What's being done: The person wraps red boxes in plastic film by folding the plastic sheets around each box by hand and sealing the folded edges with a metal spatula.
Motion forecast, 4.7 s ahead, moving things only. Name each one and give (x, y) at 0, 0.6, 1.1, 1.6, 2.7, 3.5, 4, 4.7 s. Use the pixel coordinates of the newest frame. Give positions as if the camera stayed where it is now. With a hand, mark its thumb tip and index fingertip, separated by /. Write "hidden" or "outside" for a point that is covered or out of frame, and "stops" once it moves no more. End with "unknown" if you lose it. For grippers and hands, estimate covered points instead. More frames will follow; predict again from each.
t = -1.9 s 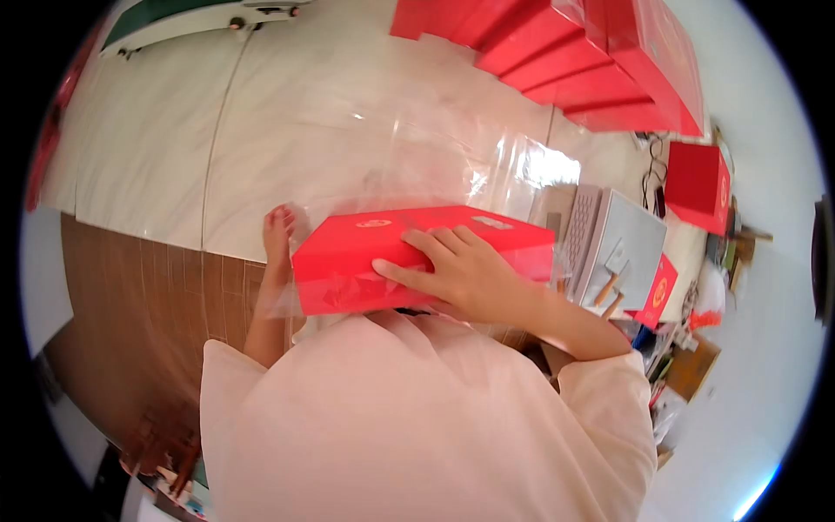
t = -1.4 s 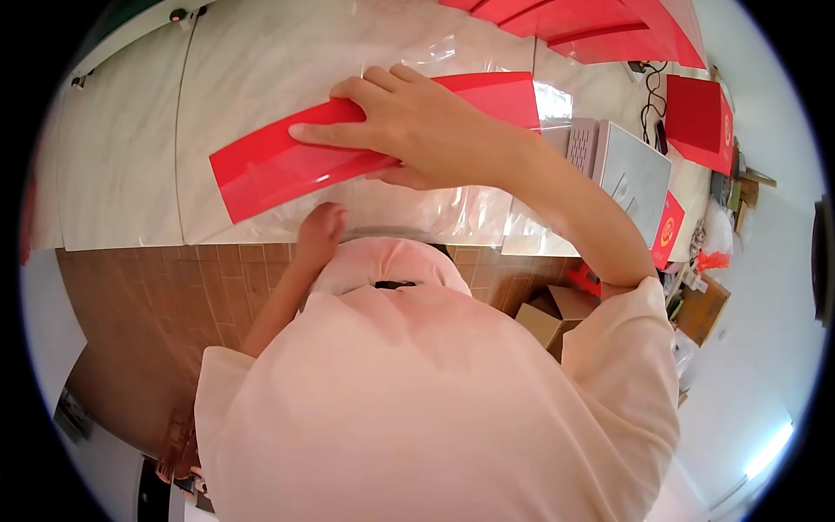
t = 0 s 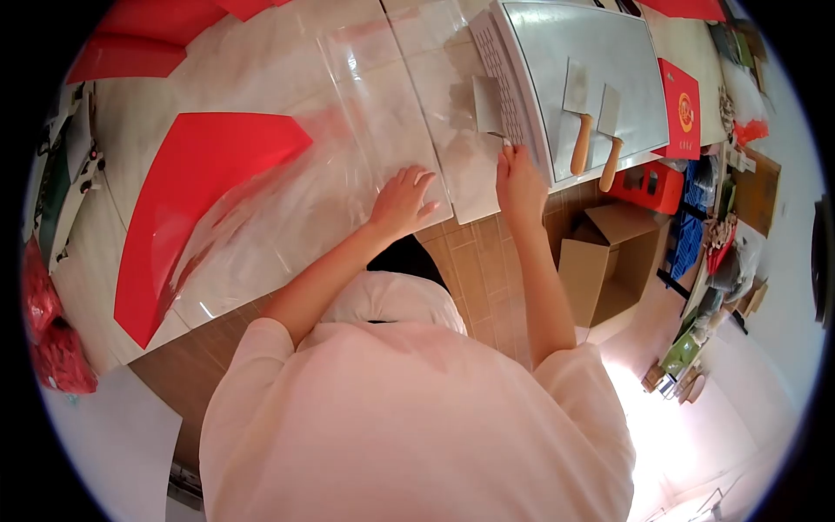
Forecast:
red gift box: (189, 202) (189, 202) (189, 208) (175, 226) (172, 238) (201, 244) (214, 269) (225, 278)
clear plastic film sheet: (280, 215) (280, 215) (245, 247) (234, 269) (195, 171) (153, 213) (172, 239) (187, 229)
metal spatula with wooden handle: (497, 128) (466, 122) stops
left hand: (433, 206)/(427, 175) (439, 145)/(421, 96) (256, 284)/(242, 283) (208, 280)/(185, 279) (131, 265)/(121, 255) (150, 271)/(135, 267) (174, 304)/(149, 275) (166, 219)/(180, 168)
right hand: (500, 153)/(512, 154) (472, 153)/(481, 148) (267, 205)/(253, 176) (228, 250)/(219, 253) (210, 63)/(204, 50) (177, 176)/(171, 171) (204, 256)/(180, 235) (207, 258)/(196, 235)

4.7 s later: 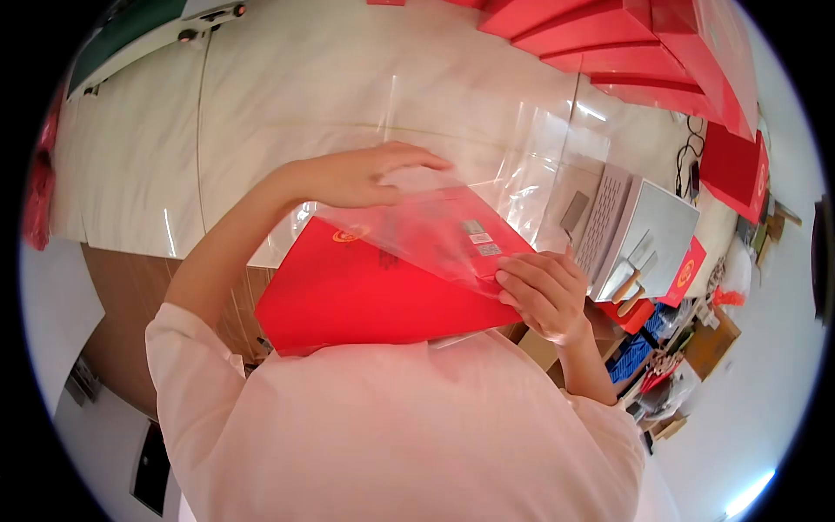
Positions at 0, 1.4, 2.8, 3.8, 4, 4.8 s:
red gift box: (398, 277) (397, 292) (400, 255) (422, 257) (431, 259) (429, 274)
clear plastic film sheet: (424, 228) (383, 311) (398, 298) (428, 303) (452, 304) (455, 328)
left hand: (392, 196)/(440, 163) (279, 346)/(281, 355) (249, 264)/(256, 286) (428, 341)/(457, 318) (415, 331)/(455, 313) (417, 335)/(419, 344)
right hand: (493, 292)/(508, 276) (530, 305)/(524, 291) (480, 320)/(495, 302) (493, 333)/(509, 325) (470, 349)/(487, 346) (518, 352)/(543, 350)

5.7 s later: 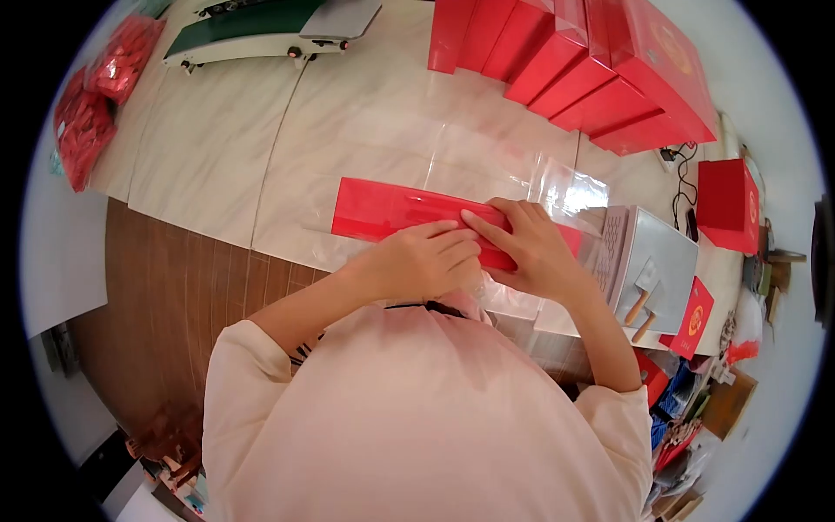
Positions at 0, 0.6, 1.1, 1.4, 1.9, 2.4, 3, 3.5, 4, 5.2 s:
red gift box: (450, 224) (481, 231) (490, 232) (482, 227) (455, 226) (462, 227) (462, 231) (486, 231) (500, 236) (467, 226)
clear plastic film sheet: (450, 222) (483, 232) (496, 234) (484, 228) (455, 226) (462, 227) (462, 231) (488, 233) (503, 238) (467, 226)
left hand: (467, 266)/(457, 260) (471, 256)/(472, 247) (472, 247)/(471, 240) (464, 240)/(466, 234) (336, 181)/(333, 201) (330, 184)/(330, 203) (392, 223)/(392, 189) (416, 245)/(410, 237) (415, 242)/(408, 240) (418, 244)/(403, 244)
right hand: (485, 265)/(469, 215) (550, 307)/(557, 304) (583, 271)/(596, 267) (482, 252)/(495, 246) (483, 250)/(494, 249) unknown

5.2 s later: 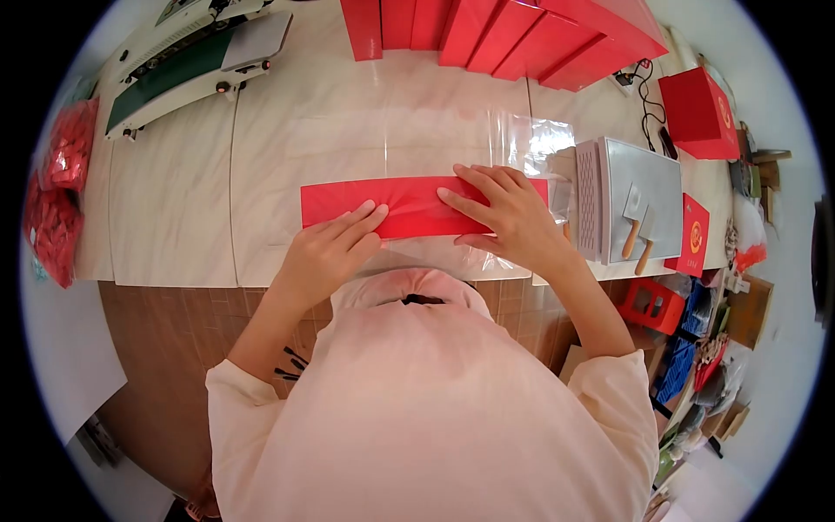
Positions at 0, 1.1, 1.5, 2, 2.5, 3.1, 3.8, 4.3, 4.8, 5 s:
clear plastic film sheet: (420, 206) (435, 208) (428, 206) (416, 208) (428, 208) (423, 208) (419, 208) (418, 208) (433, 208) (437, 209)
left hand: (377, 239)/(361, 244) (381, 237)/(380, 217) (382, 242)/(374, 232) (325, 242)/(315, 240) (320, 241)/(315, 240) (319, 238)/(313, 237) (322, 229)/(313, 234) (323, 230)/(314, 234) (405, 224)/(422, 185) (414, 244)/(425, 202)
right hand: (464, 240)/(448, 194) (526, 244)/(537, 233) (429, 238)/(433, 218) (436, 222)/(444, 217) (543, 230)/(554, 225) (539, 220)/(545, 219) stops

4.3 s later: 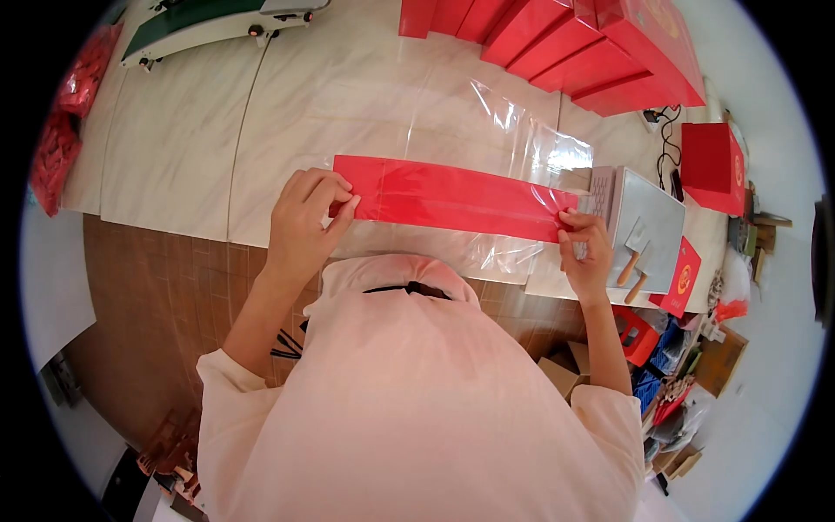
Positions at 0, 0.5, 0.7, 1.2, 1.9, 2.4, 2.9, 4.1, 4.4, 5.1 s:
red gift box: (454, 197) (467, 200) (469, 202) (476, 203) (481, 202) (473, 211) (462, 236) (471, 199) stops
clear plastic film sheet: (454, 197) (467, 200) (471, 203) (478, 204) (481, 202) (475, 212) (462, 234) (473, 200) stops
left hand: (349, 199)/(340, 202) (439, 212)/(467, 175) (442, 233)/(464, 193) (447, 240)/(454, 202) (444, 232)/(433, 226) (440, 242)/(435, 224) (441, 266)/(423, 258) (436, 216)/(425, 205) (437, 205)/(425, 198) (434, 213)/(418, 206)
right hand: (561, 231)/(568, 236) (559, 232)/(566, 238) (558, 234)/(569, 240) (559, 242)/(575, 245) (491, 260)/(506, 206) (534, 264)/(547, 244) (497, 274)/(496, 214) (539, 250)/(553, 230) (543, 227)/(557, 226) (498, 241)/(505, 204)

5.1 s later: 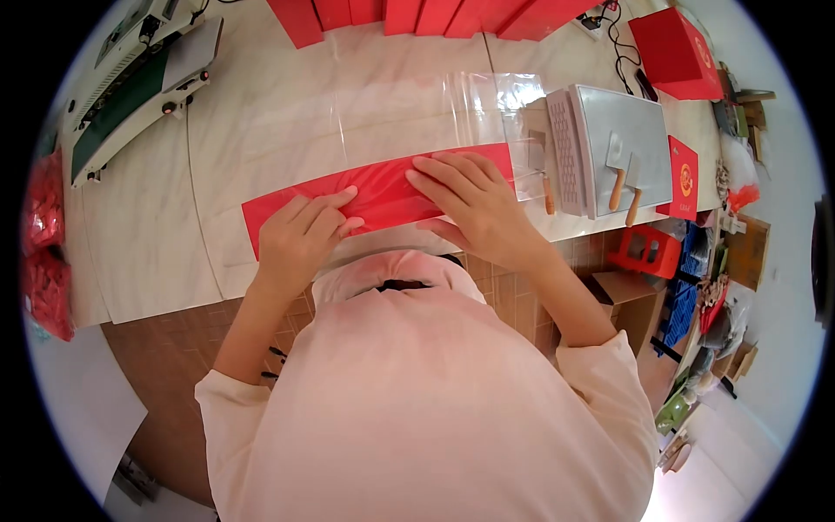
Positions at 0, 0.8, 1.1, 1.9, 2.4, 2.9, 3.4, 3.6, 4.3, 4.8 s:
red gift box: (381, 193) (381, 192) (382, 190) (363, 199) (361, 196) (374, 195) (386, 191) (385, 192) (389, 184) (388, 181)
clear plastic film sheet: (384, 193) (384, 192) (385, 190) (364, 202) (362, 199) (375, 197) (389, 191) (388, 192) (394, 184) (393, 181)
left hand: (354, 220)/(332, 222) (364, 223)/(350, 211) (362, 220)/(343, 213) (275, 244)/(259, 236) (275, 235)/(262, 238) (301, 237)/(282, 230) (366, 220)/(354, 216) (361, 222)/(349, 219) (357, 205)/(346, 204) (358, 204)/(345, 202)
right hand: (430, 223)/(415, 185) (420, 215)/(427, 207) (416, 208)/(427, 201) (416, 204)/(428, 203) (415, 203)/(427, 201) (415, 204)/(425, 202) (418, 209)/(433, 203) (436, 223)/(449, 212) (522, 188)/(534, 188) (524, 169)/(533, 179)

